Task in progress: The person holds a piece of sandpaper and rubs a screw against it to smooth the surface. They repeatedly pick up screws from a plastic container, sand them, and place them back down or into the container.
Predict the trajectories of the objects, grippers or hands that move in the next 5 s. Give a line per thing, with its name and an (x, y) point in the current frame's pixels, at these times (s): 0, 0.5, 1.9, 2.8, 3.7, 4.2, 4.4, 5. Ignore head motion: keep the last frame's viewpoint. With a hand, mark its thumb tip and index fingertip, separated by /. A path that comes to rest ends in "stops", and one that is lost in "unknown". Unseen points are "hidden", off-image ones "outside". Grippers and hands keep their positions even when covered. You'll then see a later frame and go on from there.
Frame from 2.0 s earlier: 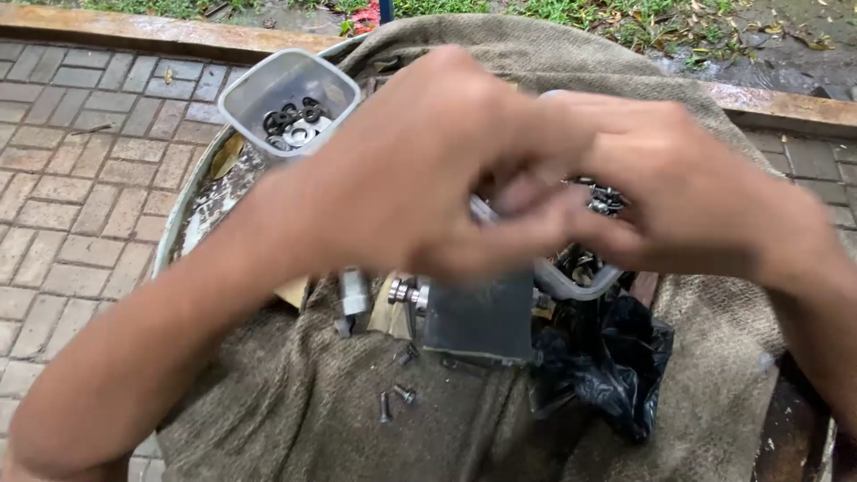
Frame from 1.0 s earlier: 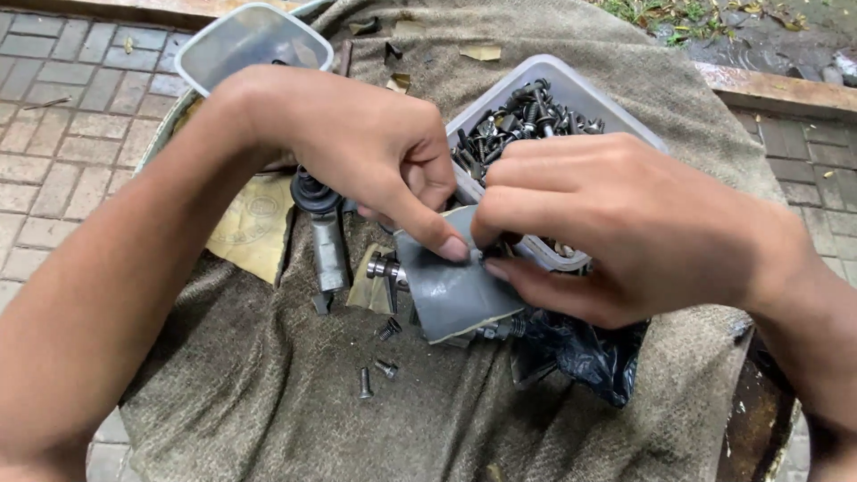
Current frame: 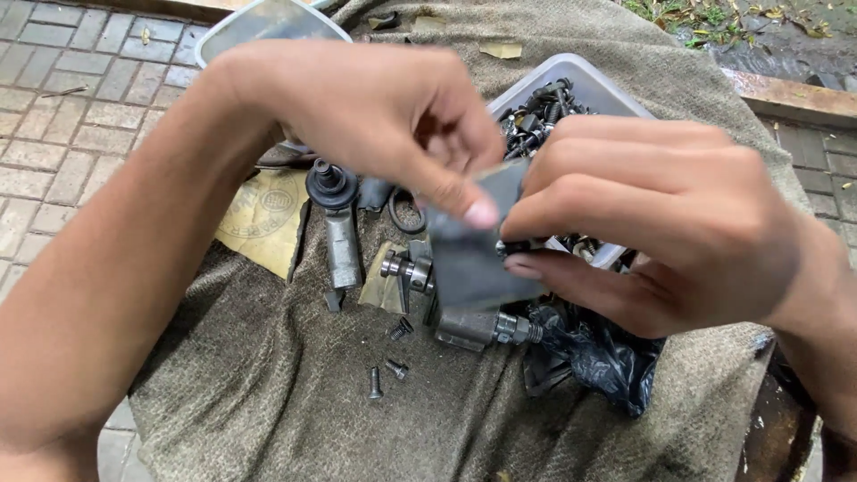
grey sandpaper square: (482, 241) (526, 84) (448, 279) (450, 280) (454, 281) (445, 243) (441, 247) (455, 298)
small metal screw: (512, 246) (582, 86) (486, 246) (488, 248) hidden hidden hidden hidden
left hand: (486, 231)/(426, 211) (514, 127)/(493, 83) (457, 266)/(378, 240) (459, 270)/(389, 257) (464, 262)/(402, 229) (458, 213)/(430, 194) (451, 218)/(404, 207) (468, 268)/(416, 258)
right hand: (510, 261)/(511, 233) (605, 66)/(617, 55) (496, 255)/(479, 236) (475, 268)/(492, 245) (484, 254)/(508, 237) (477, 218)/(505, 202) (475, 223)/(507, 206) (492, 266)/(516, 251)

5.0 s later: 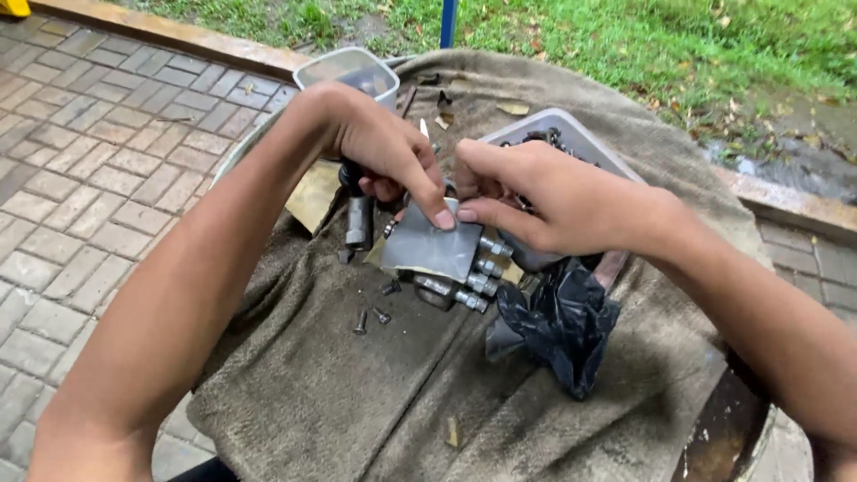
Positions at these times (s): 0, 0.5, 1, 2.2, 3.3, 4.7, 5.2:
grey sandpaper square: (434, 242) (428, 245) (431, 249) (431, 244) (434, 242) (424, 228) (415, 256)
small metal screw: hidden hidden hidden hidden (455, 193) (443, 210) (445, 203)
left hand: (448, 227)/(414, 222) (446, 233)/(415, 216) (448, 237)/(412, 218) (445, 231)/(408, 198) (445, 229)/(408, 207) (432, 217)/(396, 197) (430, 225)/(386, 203)
right hand: (461, 215)/(479, 208) (457, 217)/(469, 215) (458, 219)/(481, 217) (446, 212)/(453, 208) (453, 206)/(455, 198) (436, 215)/(436, 208) (430, 219)/(435, 213)

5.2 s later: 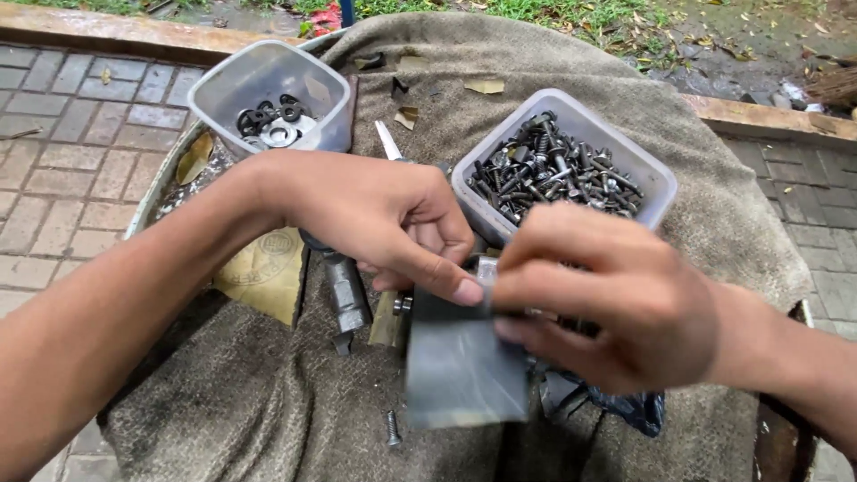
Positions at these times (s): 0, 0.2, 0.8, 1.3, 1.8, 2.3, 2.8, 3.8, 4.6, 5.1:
grey sandpaper square: (466, 356) (470, 363) (447, 326) (447, 325) (448, 324) (455, 327) (455, 322) stops
small metal screw: (504, 288) (502, 281) (494, 280) (493, 286) (496, 287) (500, 315) (501, 275) (492, 332) (501, 278) (501, 281)
left hand: (473, 306)/(402, 285) (468, 312)/(399, 278) (466, 309)/(395, 276) (471, 311)/(397, 286) (471, 307)/(403, 275) (468, 312)/(368, 283) (469, 308)/(376, 298) (469, 305)/(379, 302) (469, 304)/(379, 294) (472, 305)/(374, 289)
right hand: (496, 325)/(491, 303) (493, 291)/(498, 272) (490, 294)/(485, 272) (494, 295)/(489, 274) (489, 299)/(489, 277) (494, 332)/(486, 305) (487, 290)/(497, 272) (487, 342)/(486, 322) (485, 292)/(494, 274) (490, 298)/(493, 279)

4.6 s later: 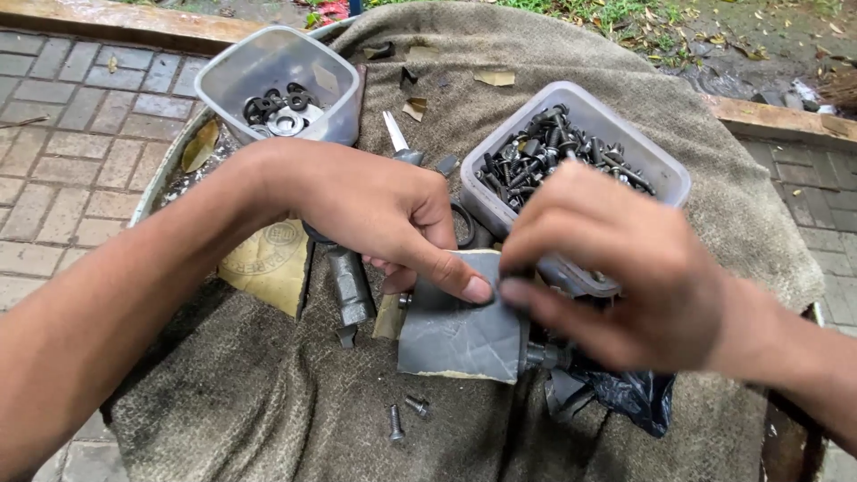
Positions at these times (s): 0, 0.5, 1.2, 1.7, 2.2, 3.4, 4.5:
small metal screw: (514, 274) (515, 278) (518, 255) (513, 293) (513, 289) (515, 283) (513, 250)
right hand: (498, 288)/(508, 270) (503, 294)/(506, 275) (503, 261)/(516, 255) (502, 304)/(502, 296) (508, 300)/(509, 277) (500, 293)/(512, 283) (507, 257)/(520, 242)

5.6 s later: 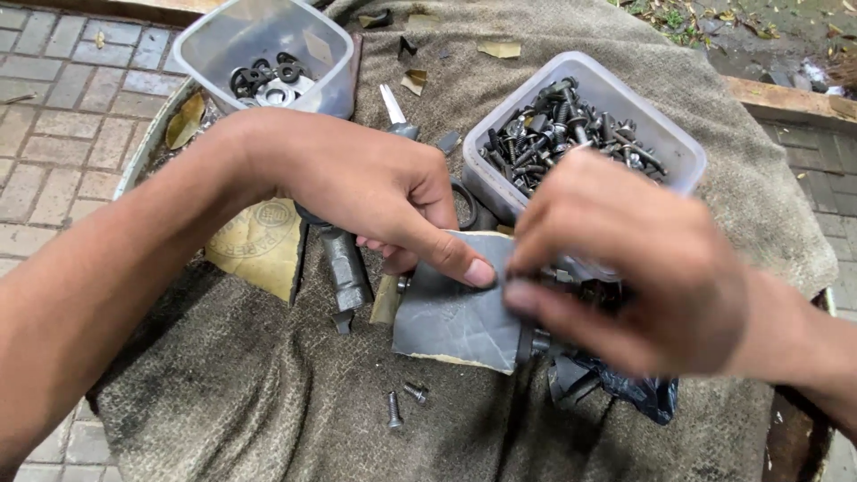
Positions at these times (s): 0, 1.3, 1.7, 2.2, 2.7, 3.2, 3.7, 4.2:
small metal screw: (518, 276) (521, 247) (519, 272) (522, 258) (518, 279) (520, 249) (515, 293) (520, 242)
right hand: (501, 293)/(516, 282) (501, 260)/(526, 251) (503, 287)/(517, 277) (504, 274)/(520, 260) (503, 295)/(519, 276) (507, 261)/(523, 243) (510, 304)/(517, 286) (509, 250)/(529, 238)

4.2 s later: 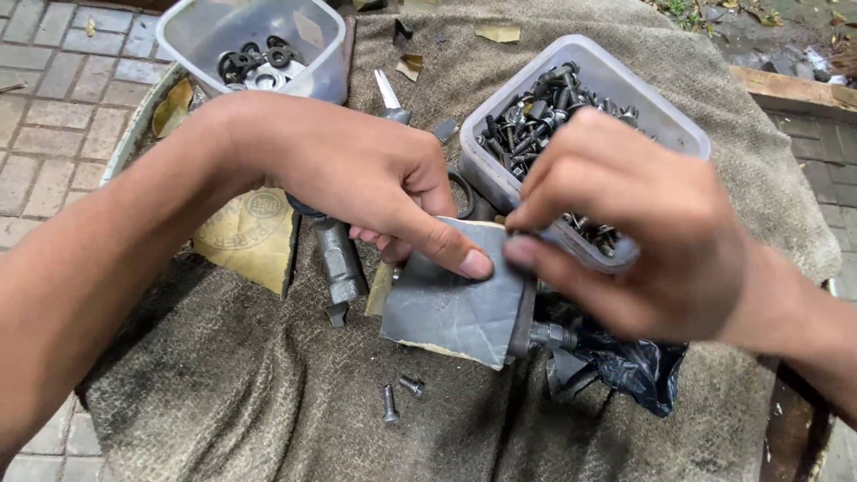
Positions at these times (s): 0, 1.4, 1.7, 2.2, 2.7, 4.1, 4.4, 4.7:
small metal screw: (517, 233) (513, 261) (517, 237) (516, 272) (516, 249) (519, 235) (517, 257) (521, 242)
left hand: (484, 277)/(380, 257) (480, 274)/(379, 253) (484, 272)/(388, 250) (483, 275)/(385, 246) (484, 273)/(391, 244) stops
right hand: (505, 241)/(526, 229) (496, 275)/(516, 267) (499, 246)/(525, 237) (497, 284)/(516, 276) (500, 257)/(532, 243) (502, 238)/(505, 233) (516, 246)/(509, 241) (515, 238)/(506, 236)

